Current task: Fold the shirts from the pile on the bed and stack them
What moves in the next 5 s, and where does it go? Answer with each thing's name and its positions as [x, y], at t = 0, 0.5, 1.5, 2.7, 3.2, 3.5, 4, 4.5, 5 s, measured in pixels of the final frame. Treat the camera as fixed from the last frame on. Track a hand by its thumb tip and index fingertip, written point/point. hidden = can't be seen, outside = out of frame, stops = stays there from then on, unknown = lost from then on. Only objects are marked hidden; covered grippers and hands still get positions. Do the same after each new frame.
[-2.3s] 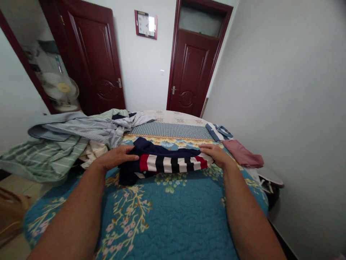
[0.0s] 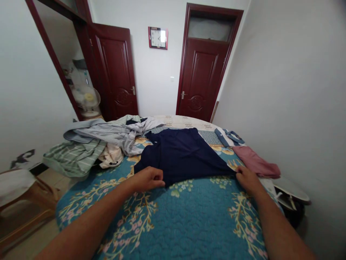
navy shirt with red and white stripes: [181, 155] [179, 155] [177, 157] [171, 161] [172, 159] [173, 158] stops
left hand: [165, 183]/[159, 183] [141, 164]/[141, 164] [139, 177]/[140, 177] [126, 166]/[122, 169] [147, 194]/[148, 186] [145, 188]/[144, 186] [139, 182]/[142, 176] [139, 178]/[140, 174] [137, 185]/[140, 179]
right hand: [238, 173]/[236, 174] [240, 175]/[238, 176] [232, 171]/[230, 170] [212, 166]/[211, 163] [234, 170]/[232, 166] [239, 169]/[237, 169] [232, 163]/[233, 166] [228, 170]/[226, 163] [233, 170]/[233, 167]

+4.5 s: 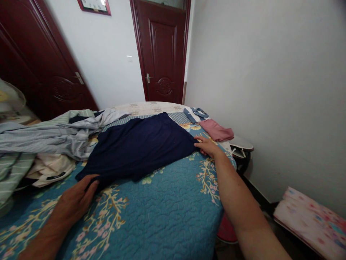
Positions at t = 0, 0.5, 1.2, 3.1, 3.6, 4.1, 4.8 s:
navy shirt with red and white stripes: [139, 146] [140, 148] [145, 152] [136, 138] [136, 141] [134, 146] [138, 146]
left hand: [98, 183]/[100, 178] [98, 191]/[103, 183] [94, 205]/[96, 201] [91, 165]/[91, 157] unknown
right hand: [195, 145]/[193, 139] [199, 143]/[200, 141] [201, 141]/[201, 138] [188, 126]/[187, 126] [190, 128]/[188, 128] [190, 135]/[190, 134] [191, 131]/[188, 129]

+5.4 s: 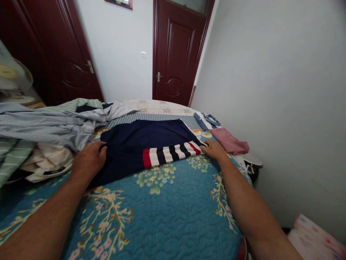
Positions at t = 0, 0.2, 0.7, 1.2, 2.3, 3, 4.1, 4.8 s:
navy shirt with red and white stripes: [146, 144] [147, 145] [146, 145] [147, 145] [147, 145] [152, 150] stops
left hand: [106, 146]/[105, 144] [108, 148]/[107, 146] [107, 148]/[105, 147] [108, 148]/[106, 147] [108, 149]/[107, 148] [113, 150]/[112, 144] [109, 155]/[108, 155] [96, 158]/[101, 151]
right hand: [201, 146]/[202, 145] [207, 141]/[205, 143] [210, 151]/[211, 154] [208, 148]/[207, 148] [204, 142]/[204, 145] [216, 146]/[216, 147] [197, 147]/[196, 146] [197, 147]/[196, 146]

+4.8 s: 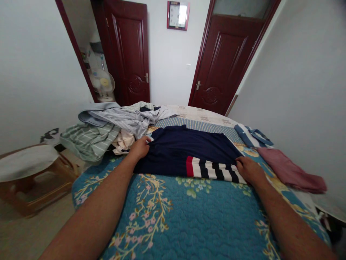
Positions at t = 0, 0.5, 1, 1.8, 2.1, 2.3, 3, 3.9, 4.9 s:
left hand: [148, 146]/[151, 142] [157, 139]/[157, 135] [194, 175]/[192, 160] [170, 158]/[158, 148] [163, 159]/[151, 149] [159, 159]/[148, 149] [163, 160]/[168, 150] [164, 166]/[175, 159] [185, 162]/[186, 150]
right hand: [238, 161]/[236, 161] [242, 156]/[240, 155] [193, 176]/[193, 160] [238, 165]/[241, 157] [236, 165]/[240, 158] [236, 165]/[239, 157] [238, 166]/[241, 158] [241, 167]/[242, 159] [204, 162]/[201, 153]

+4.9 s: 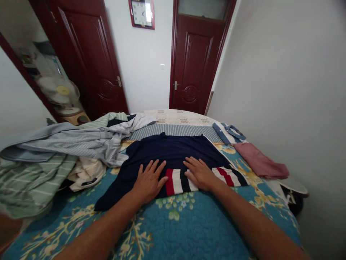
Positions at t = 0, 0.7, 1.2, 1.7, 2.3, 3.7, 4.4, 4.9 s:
navy shirt with red and white stripes: [170, 162] [166, 167] [171, 168] stops
left hand: [166, 178]/[166, 163] [138, 144]/[137, 142] [132, 143]/[131, 145] [132, 142]/[133, 140] [150, 134]/[150, 132] [164, 130]/[164, 129] [155, 137]/[153, 137] [154, 127]/[152, 125]
right hand: [186, 173]/[183, 163] [205, 137]/[204, 132] [210, 134]/[211, 134] [212, 136]/[210, 134] [210, 136]/[210, 131] [209, 138]/[207, 136] stops

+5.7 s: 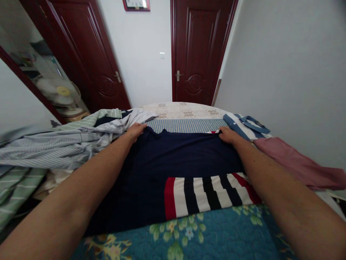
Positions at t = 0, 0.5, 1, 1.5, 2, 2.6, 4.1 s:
navy shirt with red and white stripes: [172, 174] [172, 174] [176, 172] [175, 178] [176, 178] [177, 178] [179, 182]
left hand: [148, 126]/[147, 128] [151, 132]/[150, 128] [149, 126]/[151, 124] [135, 153]/[144, 144] [134, 172]/[142, 161] [124, 183]/[135, 177] [127, 169]/[132, 156]
right hand: [220, 135]/[218, 132] [220, 132]/[220, 132] [224, 129]/[226, 129] [235, 149]/[235, 146] [238, 151]/[236, 150] [247, 159]/[240, 153] [174, 181]/[168, 179]

